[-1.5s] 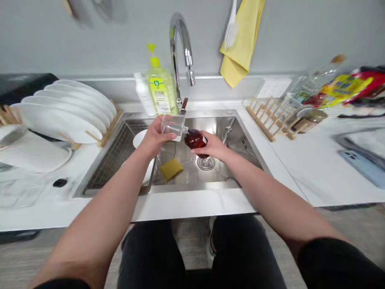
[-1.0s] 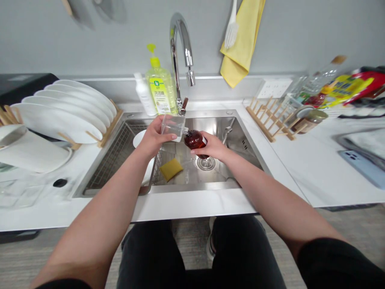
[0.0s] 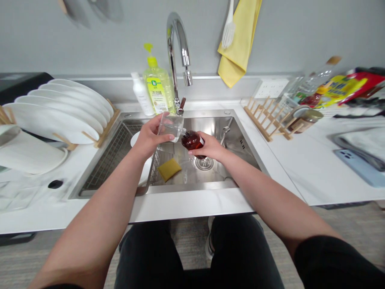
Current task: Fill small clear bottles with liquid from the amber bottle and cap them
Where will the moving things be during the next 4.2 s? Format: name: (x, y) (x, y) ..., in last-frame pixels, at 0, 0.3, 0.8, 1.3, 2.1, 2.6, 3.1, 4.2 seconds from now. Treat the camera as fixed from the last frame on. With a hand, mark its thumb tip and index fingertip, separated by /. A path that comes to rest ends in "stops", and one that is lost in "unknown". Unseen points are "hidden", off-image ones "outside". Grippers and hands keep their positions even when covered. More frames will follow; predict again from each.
small clear bottle: (171, 127) (171, 126) (172, 126) (174, 126) (177, 120) (179, 117) (183, 112) (194, 105)
left hand: (175, 138)/(169, 115) (174, 137)/(169, 114) (175, 139)/(169, 113) (176, 140)/(170, 111) (178, 136)/(177, 104) (182, 131)/(179, 100) (188, 128)/(184, 96) (196, 123)/(197, 88)
right hand: (188, 154)/(190, 136) (187, 154)/(189, 137) (187, 155)/(188, 138) (187, 156)/(187, 138) (188, 155)/(188, 136) (189, 152)/(189, 134) (190, 151)/(190, 131) (192, 147)/(193, 129)

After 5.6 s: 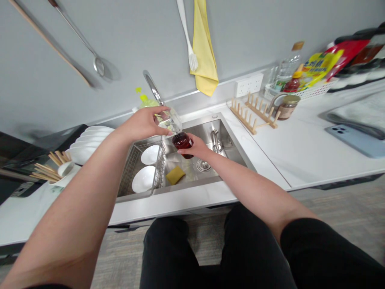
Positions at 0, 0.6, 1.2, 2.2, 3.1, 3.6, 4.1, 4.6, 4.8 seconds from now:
amber bottle: (182, 144) (182, 144) (182, 144) (192, 152) (293, 147) stops
small clear bottle: (170, 121) (170, 122) (160, 125) (143, 182) (146, 184) (159, 193) (179, 201) (181, 198) (181, 197)
left hand: (172, 134)/(170, 110) (172, 134)/(170, 110) (167, 137)/(162, 120) (149, 187)/(137, 174) (153, 190)/(141, 178) (166, 205)/(154, 186) (128, 214)/(124, 201) (97, 207)/(86, 205) (98, 206)/(91, 204)
right hand: (178, 153)/(179, 138) (178, 153)/(179, 138) (177, 153)/(178, 137) (184, 160)/(190, 144) (281, 149)/(295, 140) (232, 197)/(237, 179) (175, 217)/(180, 188) (180, 212)/(181, 187) (180, 212)/(180, 187)

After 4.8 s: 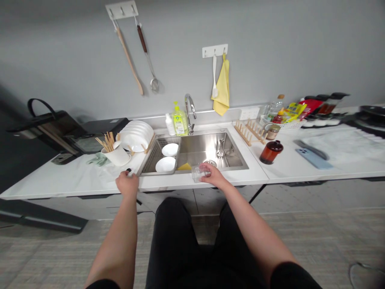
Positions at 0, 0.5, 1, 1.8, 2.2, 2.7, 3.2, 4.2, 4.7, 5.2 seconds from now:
small clear bottle: (200, 173) (199, 172) (199, 174) (201, 175) (200, 174) (201, 175) (201, 174) (201, 176) (136, 178) (112, 177)
white pump cap: (131, 174) (156, 169) (188, 168) (195, 169) (196, 168) (196, 171) (197, 169) (196, 171) (128, 176) (104, 176)
left hand: (135, 174)/(130, 172) (159, 170)/(156, 167) (190, 170)/(192, 166) (199, 172)/(201, 165) (199, 171)/(199, 163) (196, 174)/(200, 169) (198, 172)/(199, 168) (201, 176)/(200, 171) (141, 176)/(129, 174) (120, 176)/(105, 177)

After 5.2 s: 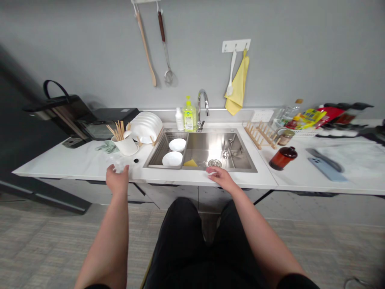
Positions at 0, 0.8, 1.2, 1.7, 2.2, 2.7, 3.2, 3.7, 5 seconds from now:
amber bottle: (283, 158) (283, 158) (283, 158) (283, 158) (279, 160) (232, 186) (220, 194) (219, 198) (217, 200)
black bottle cap: (136, 161) (151, 161) (159, 161) (182, 163) (180, 163) (212, 170) (216, 189) (216, 191) (215, 196)
left hand: (128, 166)/(114, 165) (146, 161)/(143, 162) (161, 164)/(158, 161) (184, 165)/(184, 164) (183, 166)/(181, 163) (215, 173)/(212, 167) (221, 191)/(222, 183) (223, 189)/(217, 184) (222, 199)/(224, 193)
right hand: (208, 176)/(206, 170) (208, 176)/(207, 171) (232, 169)/(234, 170) (271, 160)/(292, 155) (266, 164)/(277, 158) (222, 195)/(229, 173) (210, 206)/(216, 184) (210, 208)/(215, 187) (207, 211)/(213, 190)

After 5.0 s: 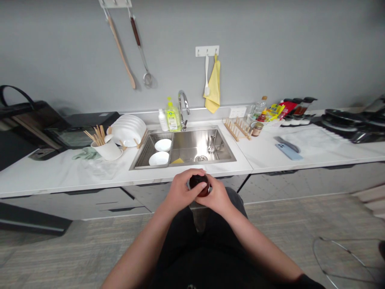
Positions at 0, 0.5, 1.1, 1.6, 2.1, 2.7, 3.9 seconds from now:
amber bottle: (200, 186) (200, 188) (197, 189) (175, 171) (122, 155) (119, 153) (119, 153)
black bottle cap: (196, 180) (196, 180) (193, 180) (165, 162) (116, 146) stops
left hand: (203, 182)/(204, 177) (197, 179)/(193, 163) (198, 180)/(196, 172) (176, 170)/(170, 161) (124, 151)/(115, 151) (162, 163)/(159, 172) (113, 171)/(94, 171)
right hand: (193, 197)/(196, 178) (192, 201)/(195, 179) (192, 202)/(193, 180) (193, 180)/(196, 162) (209, 163)/(210, 165) (209, 162)/(219, 167) (209, 163)/(216, 167)

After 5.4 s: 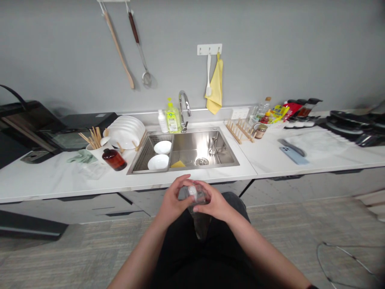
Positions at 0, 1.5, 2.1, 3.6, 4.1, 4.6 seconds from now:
amber bottle: (114, 160) (114, 160) (114, 160) (114, 160) (113, 157) (125, 163)
small clear bottle: (195, 197) (199, 193) (197, 192) (206, 170) stops
black bottle cap: (106, 152) (106, 152) (106, 152) (106, 152) (107, 151) (113, 157)
white pump cap: (192, 190) (180, 183) (180, 187) hidden hidden hidden
left hand: (197, 197)/(191, 176) (185, 187)/(182, 180) (184, 189)/(180, 183) (106, 176)/(100, 182) (123, 160)/(98, 156) (135, 164)/(120, 161)
right hand: (191, 212)/(192, 183) (192, 206)/(195, 182) (193, 204)/(194, 182) (205, 178)/(209, 160) (204, 179)/(211, 159) (205, 176)/(214, 157)

